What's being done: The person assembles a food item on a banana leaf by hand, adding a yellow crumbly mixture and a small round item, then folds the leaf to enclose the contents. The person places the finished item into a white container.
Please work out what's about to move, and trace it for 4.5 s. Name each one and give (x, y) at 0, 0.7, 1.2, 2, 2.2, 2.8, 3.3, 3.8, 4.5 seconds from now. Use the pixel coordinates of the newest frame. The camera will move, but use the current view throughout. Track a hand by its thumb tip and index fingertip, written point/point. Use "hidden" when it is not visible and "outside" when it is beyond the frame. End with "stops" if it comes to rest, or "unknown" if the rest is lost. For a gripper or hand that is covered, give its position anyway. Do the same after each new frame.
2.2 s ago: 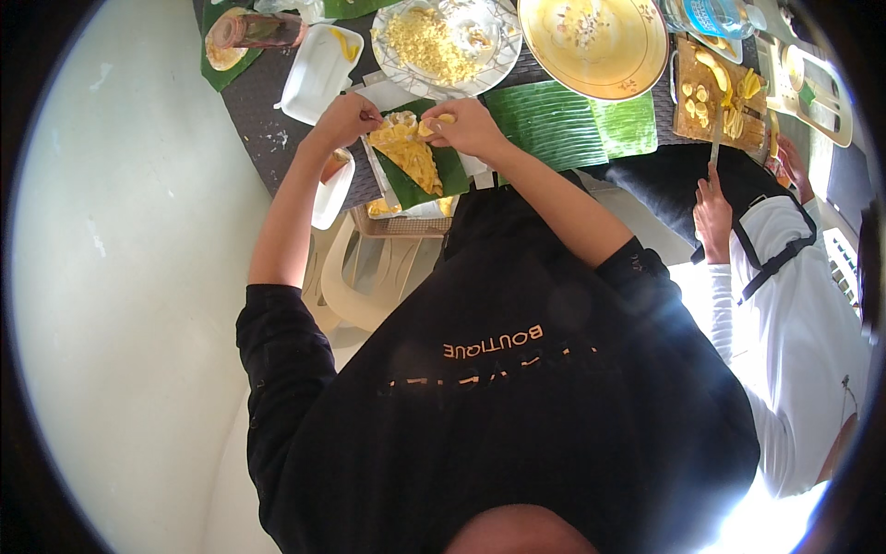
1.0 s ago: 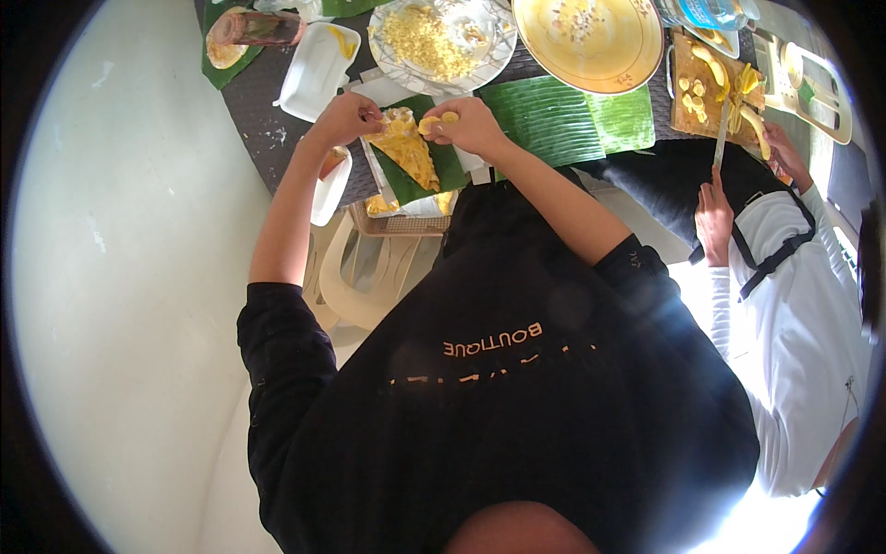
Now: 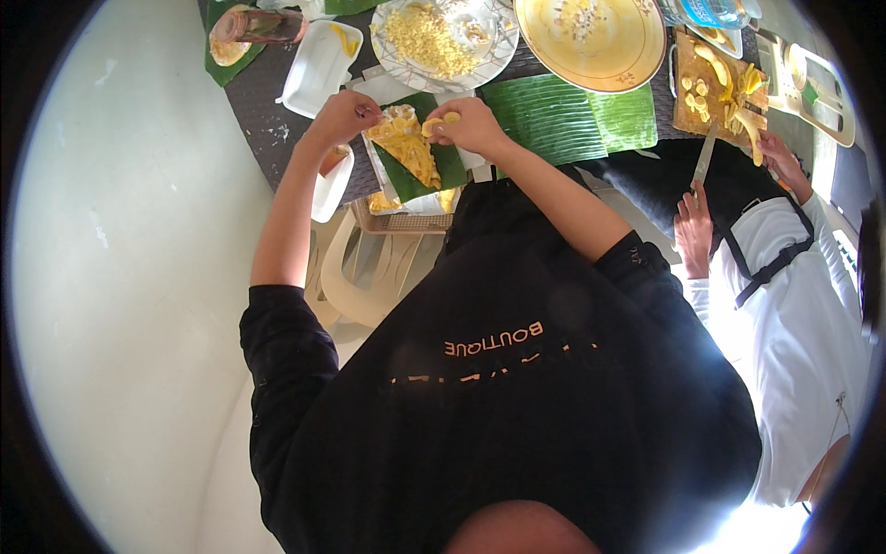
left hand: (376, 122)/(375, 116) (378, 119)/(377, 116) (392, 112)/(389, 111) (383, 109)/(387, 103) (382, 110)/(386, 105) (387, 114)/(387, 109) (385, 115)/(384, 110) (385, 112)/(388, 106) (393, 104)/(394, 97)
right hand: (431, 126)/(430, 125) (430, 121)/(426, 120) (416, 114)/(416, 114) (437, 107)/(436, 106) (433, 106)/(432, 105) (434, 105)/(433, 105) (433, 108)/(432, 107) (434, 112)/(430, 110) (416, 90)/(412, 94)

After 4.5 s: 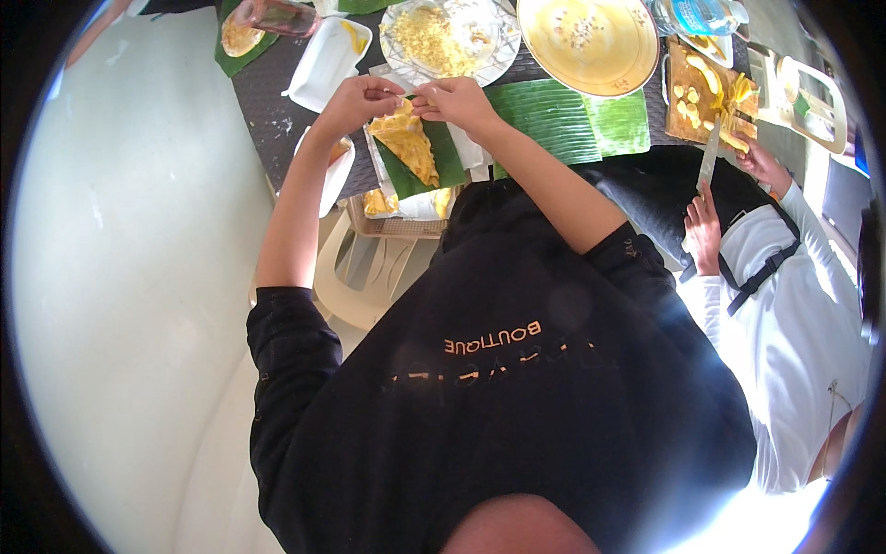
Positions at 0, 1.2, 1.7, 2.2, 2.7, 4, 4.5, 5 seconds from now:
left hand: (397, 102)/(398, 96) (402, 110)/(401, 105) (402, 110)/(402, 106) (404, 109)/(404, 102) (382, 119)/(382, 115) (376, 115)/(375, 109) (379, 114)/(382, 109) (379, 116)/(382, 112)
right hand: (421, 89)/(415, 94) (451, 97)/(443, 100) (451, 100)/(444, 101) (451, 109)/(443, 107) (450, 120)/(443, 119) (436, 118)/(436, 125) stops

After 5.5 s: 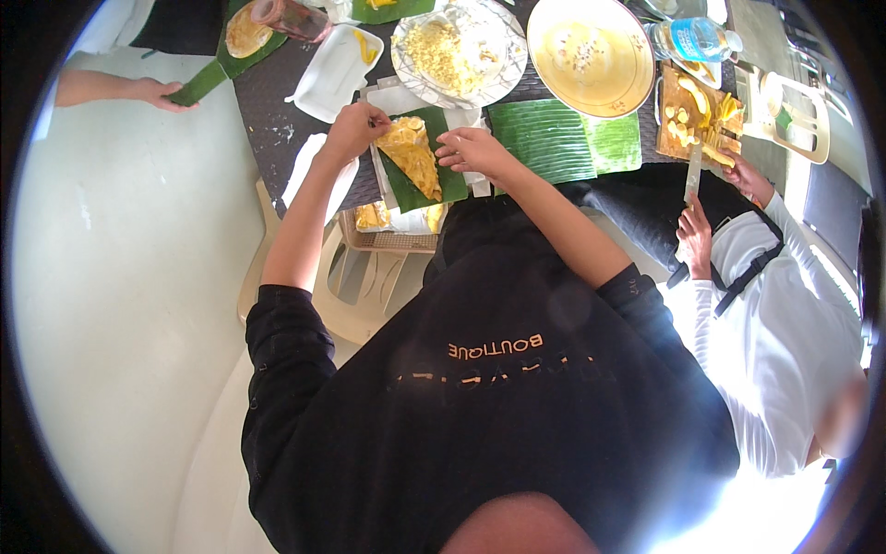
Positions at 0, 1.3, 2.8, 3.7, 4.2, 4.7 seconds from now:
left hand: (384, 130)/(385, 122) (385, 145)/(378, 142) (391, 155)/(388, 135) stops
right hand: (442, 136)/(440, 143) (413, 140)/(421, 135) (416, 153)/(404, 126) (413, 132)/(406, 134) (418, 134)/(418, 126) (421, 131)/(427, 121)

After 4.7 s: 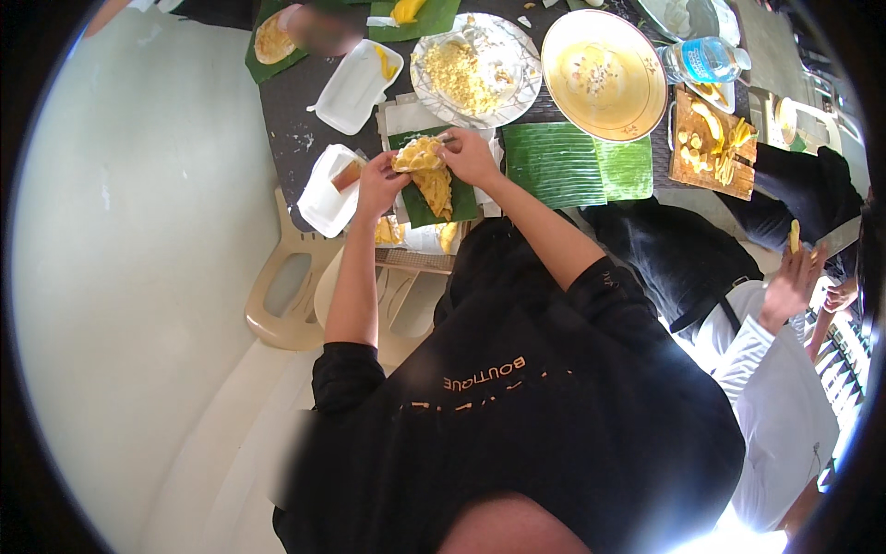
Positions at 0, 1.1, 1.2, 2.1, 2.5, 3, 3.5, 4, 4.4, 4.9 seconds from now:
left hand: (411, 175)/(405, 155) (414, 175)/(409, 155) (413, 175)/(409, 155) (417, 178)/(414, 157) (408, 169)/(401, 154) (435, 197)/(423, 182) (443, 204)/(429, 192) (432, 200)/(426, 188) (437, 200)/(434, 194) (447, 205)/(444, 200)
right hand: (436, 149)/(443, 141) (443, 143)/(447, 137) (443, 142)/(447, 136) (447, 149)/(456, 148) (451, 155)/(454, 139) (456, 178)/(458, 167) (451, 187)/(454, 180) (447, 193)/(451, 180) stops

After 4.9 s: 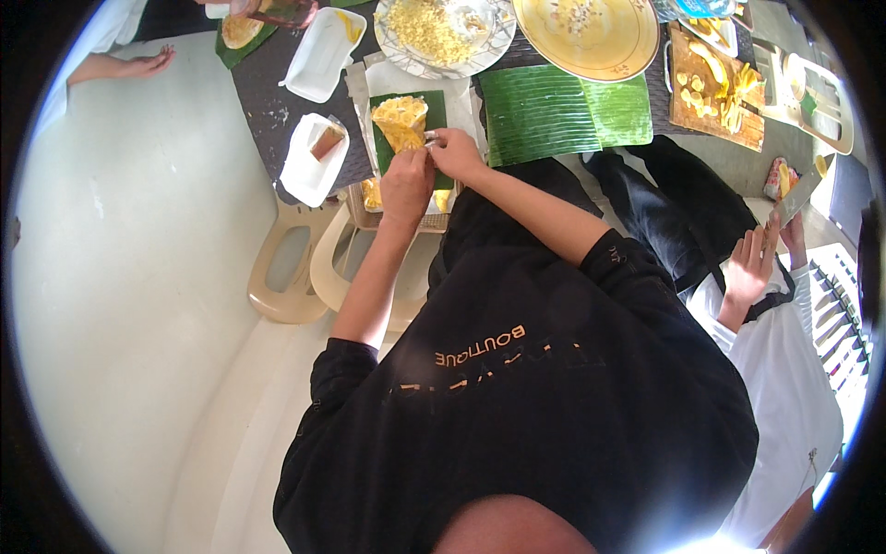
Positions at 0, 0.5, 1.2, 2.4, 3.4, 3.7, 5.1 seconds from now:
left hand: (429, 161)/(426, 156) (390, 152)/(383, 143) (410, 146)/(398, 137) (399, 166)/(385, 162) (392, 119)/(391, 112) (396, 123)/(396, 112) (401, 142)/(403, 114)
right hand: (433, 144)/(431, 135) (436, 139)/(437, 134) (442, 136)/(441, 125) (453, 126)/(455, 126) (424, 112)/(423, 114) (426, 118)/(426, 114) (423, 146)/(419, 120)

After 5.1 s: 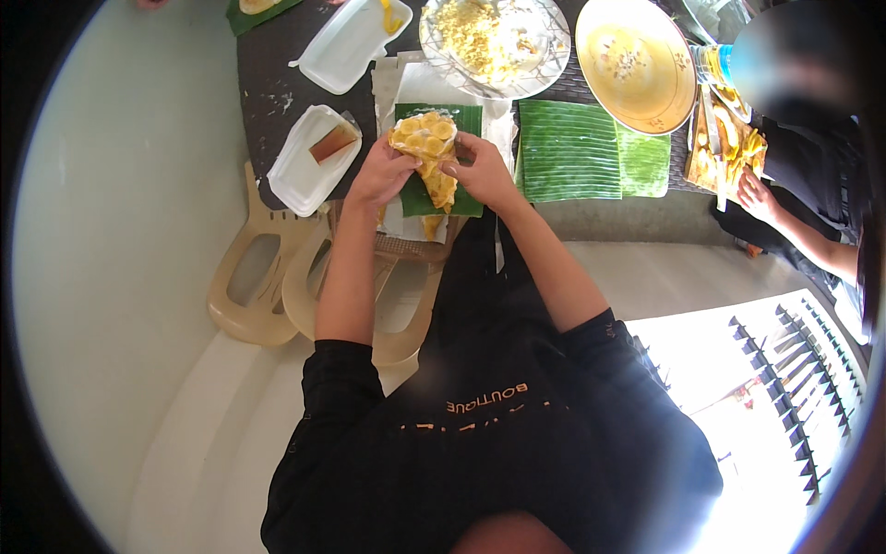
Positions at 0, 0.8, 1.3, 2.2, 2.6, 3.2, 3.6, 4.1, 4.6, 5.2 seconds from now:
left hand: (418, 159)/(423, 127) (422, 154)/(421, 127) (420, 157)/(418, 127) (426, 160)/(412, 133) (412, 116)/(417, 102) (428, 112)/(437, 114) (416, 119)/(425, 115) (418, 115)/(425, 105) (419, 118)/(420, 114) (425, 124)/(422, 119)
right hand: (442, 167)/(440, 137) (442, 156)/(442, 135) (440, 149)/(438, 140) (449, 148)/(453, 132) (447, 165)/(463, 139) (430, 173)/(449, 155) stops

